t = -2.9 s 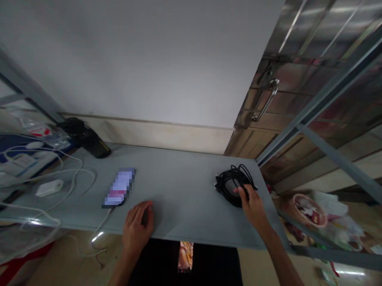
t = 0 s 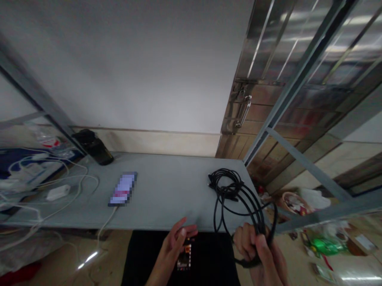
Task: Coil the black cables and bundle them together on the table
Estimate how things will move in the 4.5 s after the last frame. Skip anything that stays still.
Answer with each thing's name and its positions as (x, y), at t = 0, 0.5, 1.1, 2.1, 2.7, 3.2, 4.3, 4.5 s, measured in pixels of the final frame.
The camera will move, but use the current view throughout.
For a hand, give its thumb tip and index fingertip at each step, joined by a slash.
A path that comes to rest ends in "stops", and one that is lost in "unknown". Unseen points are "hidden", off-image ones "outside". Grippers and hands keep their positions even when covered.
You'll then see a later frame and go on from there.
black cable: (248, 222) (254, 225) (214, 222) (139, 207) (155, 210) (176, 210) (190, 237) (189, 234)
left hand: (183, 230)/(188, 220) (207, 268)/(205, 239) (166, 221)/(174, 218) (124, 222)/(131, 213) (145, 218)/(151, 209) (178, 212)/(180, 199) (88, 204)/(95, 199) (100, 201)/(105, 198)
right hand: (257, 234)/(250, 251) (266, 250)/(258, 263) (212, 253)/(211, 238) (235, 181)/(235, 182) (198, 203)/(199, 188) (193, 213)/(187, 219) unknown

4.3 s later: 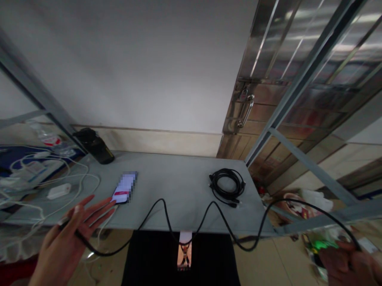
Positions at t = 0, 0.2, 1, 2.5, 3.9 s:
black cable: (191, 238) (190, 235) (171, 203) (174, 192) (168, 181)
left hand: (88, 204)/(96, 199) (101, 201)/(106, 197) (157, 181)/(162, 182) (165, 193)/(157, 185) (164, 195)/(164, 186)

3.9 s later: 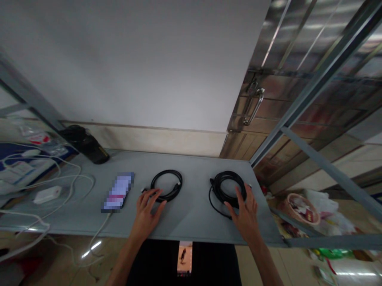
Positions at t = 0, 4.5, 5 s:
black cable: (227, 192) (212, 230) (218, 232)
left hand: (162, 201)/(162, 191) (194, 211)/(204, 202) (210, 216)/(212, 208)
right hand: (226, 202)/(236, 187) (227, 238)/(212, 235) (210, 251)/(204, 241)

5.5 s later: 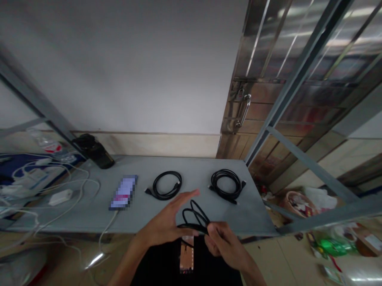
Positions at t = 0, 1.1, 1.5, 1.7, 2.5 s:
black cable: (195, 220) (188, 211) (170, 187) (165, 178) (168, 182)
left hand: (195, 230)/(198, 198) (189, 213)/(186, 214) (166, 186)/(169, 189) (161, 178)/(166, 177) (166, 199)/(166, 191)
right hand: (209, 224)/(214, 248) (192, 213)/(197, 227) (174, 189)/(184, 198) (169, 181)/(178, 186) (172, 187)/(176, 179)

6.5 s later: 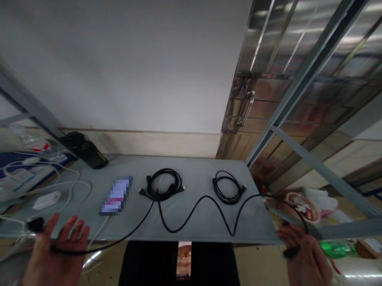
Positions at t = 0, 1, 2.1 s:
black cable: (188, 218) (183, 206) (166, 182)
left hand: (65, 227)/(67, 212) (168, 199)/(175, 199) (163, 190)/(166, 187)
right hand: (304, 238)/(291, 232) (175, 235)/(174, 232) (161, 201)/(165, 191)

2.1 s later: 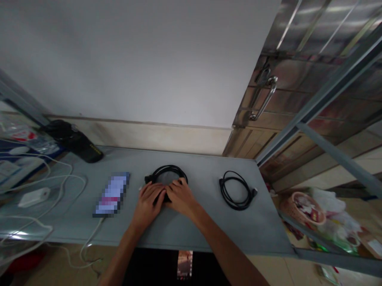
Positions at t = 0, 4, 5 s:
black cable: (236, 191) (161, 252) (173, 178)
left hand: (164, 192)/(167, 188) (145, 250)/(156, 236) (164, 177)/(165, 171)
right hand: (161, 202)/(166, 191) outside/(172, 280) (167, 203)/(179, 192)

